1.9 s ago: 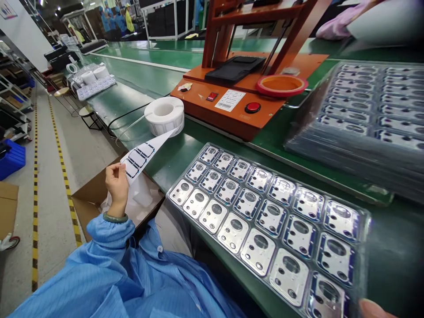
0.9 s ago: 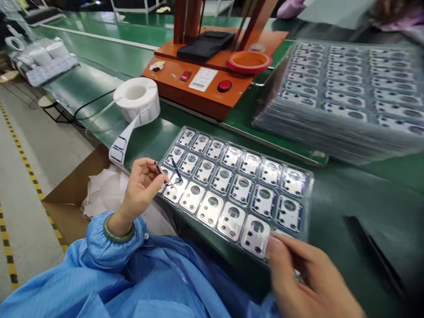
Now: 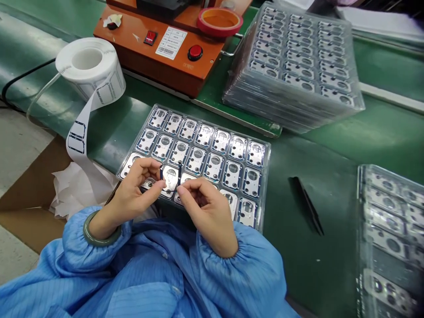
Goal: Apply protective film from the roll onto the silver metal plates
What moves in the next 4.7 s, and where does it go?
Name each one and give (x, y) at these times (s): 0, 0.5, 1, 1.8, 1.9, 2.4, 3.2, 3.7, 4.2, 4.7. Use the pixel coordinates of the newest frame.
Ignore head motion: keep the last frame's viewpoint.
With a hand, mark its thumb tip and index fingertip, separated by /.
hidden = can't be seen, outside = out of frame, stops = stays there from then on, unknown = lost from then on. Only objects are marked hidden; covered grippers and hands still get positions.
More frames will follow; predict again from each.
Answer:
dark adhesive film frame: (170, 178) (215, 193) (233, 209) (238, 210) (238, 211) (232, 211) (232, 210) (230, 210) stops
left hand: (162, 184)/(160, 167) (175, 189)/(179, 163) (219, 207)/(213, 210) (227, 214)/(226, 217) (227, 214)/(226, 217) (222, 212)/(221, 216) (223, 213)/(221, 216) (222, 211)/(220, 215) (218, 213)/(219, 213) (216, 214)/(220, 214)
right hand: (181, 187)/(180, 192) (219, 207)/(217, 214) (236, 224)/(235, 229) (245, 222)/(242, 229) (245, 222)/(242, 230) (237, 222)/(236, 233) (236, 222)/(233, 232) (233, 221)/(232, 231) (238, 224)/(232, 229) (234, 225)/(233, 230)

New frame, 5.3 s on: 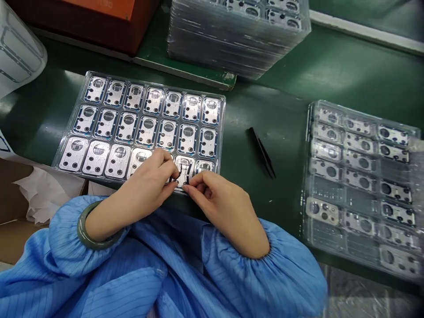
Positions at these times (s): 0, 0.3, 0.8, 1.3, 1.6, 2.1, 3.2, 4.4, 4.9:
dark adhesive film frame: (185, 173) (190, 172) (199, 167) (190, 161) (188, 160) (182, 162) (175, 170) (172, 173) (170, 174)
silver metal plate: (184, 171) (188, 171) (204, 156) (192, 158) (189, 158) (182, 162) (173, 170) (171, 173) (169, 174)
left hand: (173, 180)/(177, 179) (175, 183)/(180, 179) (172, 178)/(186, 161) (177, 172)/(181, 150) (175, 173)/(180, 154) (172, 169)/(177, 161) (163, 163)/(175, 164) (160, 161)/(169, 165) (159, 159)/(168, 166)
right hand: (188, 187)/(192, 189) (193, 184)/(198, 186) (200, 177)/(204, 178) (190, 178)/(193, 179) (188, 177)/(191, 178) (184, 179)/(187, 178) (180, 183)/(181, 185) (188, 186)/(181, 185) (184, 184)/(179, 184)

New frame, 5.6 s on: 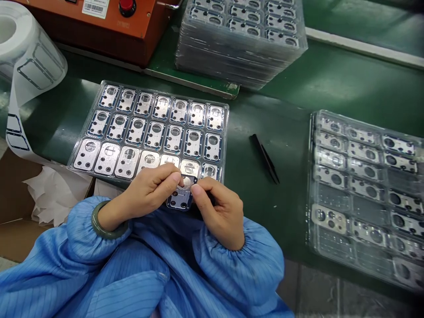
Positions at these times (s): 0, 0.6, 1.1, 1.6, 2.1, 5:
dark adhesive film frame: (182, 193) (182, 196) (180, 193) (182, 195) (178, 176) hidden
dark adhesive film frame: (17, 141) (17, 141) (17, 141) (17, 141) (17, 141) (5, 139)
silver metal plate: (182, 193) (182, 196) (180, 194) (182, 195) (178, 176) hidden
left hand: (180, 175)/(181, 187) (183, 176)/(182, 186) (182, 185)/(181, 189) (173, 182)/(185, 184) (171, 159)/(170, 164) (12, 143)/(8, 146)
right hand: (193, 186)/(193, 198) (191, 187)/(191, 196) (184, 189)/(188, 200) (187, 189)/(192, 200) (191, 190)/(190, 196) unknown

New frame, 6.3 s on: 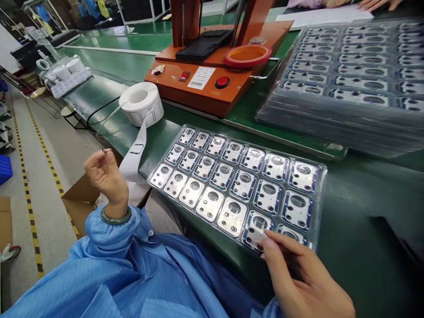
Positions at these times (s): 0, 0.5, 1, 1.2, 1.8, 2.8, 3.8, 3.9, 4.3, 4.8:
dark adhesive film frame: (257, 231) (265, 226) stops
dark adhesive film frame: (106, 151) (247, 221) (254, 231) (260, 231) (245, 220) (235, 221) stops
silver metal plate: (257, 231) (265, 226) stops
left hand: (110, 155)/(104, 156) (230, 222)/(231, 209) (240, 227)/(237, 204) (240, 227)/(241, 218) (227, 217)/(228, 218) (226, 220)/(223, 222) (224, 220)/(223, 221) stops
right hand: (262, 239)/(263, 234) (268, 247)/(264, 237) (264, 247)/(262, 253) (265, 247)/(260, 250) (251, 236)/(248, 244) (240, 232)/(240, 244) (238, 231)/(239, 244) (238, 232)/(238, 244) (238, 233)/(240, 245) (233, 233)/(241, 246)

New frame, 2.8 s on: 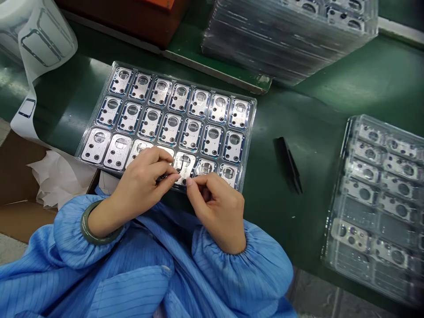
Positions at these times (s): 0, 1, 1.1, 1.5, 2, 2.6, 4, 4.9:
dark adhesive film frame: (185, 171) (185, 171) (185, 171) (186, 170) (185, 170) (191, 169) (197, 169) (191, 159)
silver metal plate: (184, 168) (184, 168) (184, 168) (184, 168) (184, 168) (188, 169) (191, 156) (193, 156)
clear plastic tray of metal plates: (170, 130) (170, 130) (170, 130) (170, 130) (170, 130) (170, 130) (177, 129) (179, 129)
left hand: (177, 174)/(175, 176) (176, 174)/(175, 175) (175, 174)/(175, 174) (175, 174)/(175, 174) (173, 175)/(175, 172) (178, 175)/(177, 173) (183, 178)/(180, 169) (181, 177)/(179, 150)
right hand: (190, 180)/(191, 190) (188, 180)/(190, 190) (189, 180)/(189, 190) (188, 181)/(191, 191) (185, 182)/(192, 191) (192, 183)/(193, 186) (195, 179)/(195, 170) (189, 180)/(186, 187)

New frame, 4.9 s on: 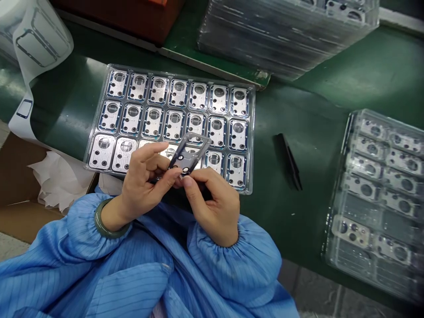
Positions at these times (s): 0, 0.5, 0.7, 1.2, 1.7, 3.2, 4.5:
dark adhesive film frame: (187, 156) (188, 158) (192, 162) (190, 169) (189, 176) (180, 193) (178, 169)
silver metal plate: (189, 154) (189, 156) (191, 162) (190, 169) (189, 176) (180, 195) (177, 169)
left hand: (178, 174)/(174, 148) (180, 177)/(179, 144) (181, 181)/(186, 153) (178, 179)/(182, 162) (178, 177)/(181, 170) (181, 179)/(180, 188) (168, 152)/(170, 155)
right hand: (186, 178)/(183, 185) (188, 175)/(186, 183) (192, 175)/(191, 188) (195, 178)/(193, 192) (195, 177)/(195, 194) (186, 184)/(188, 198) (187, 181)/(186, 192)

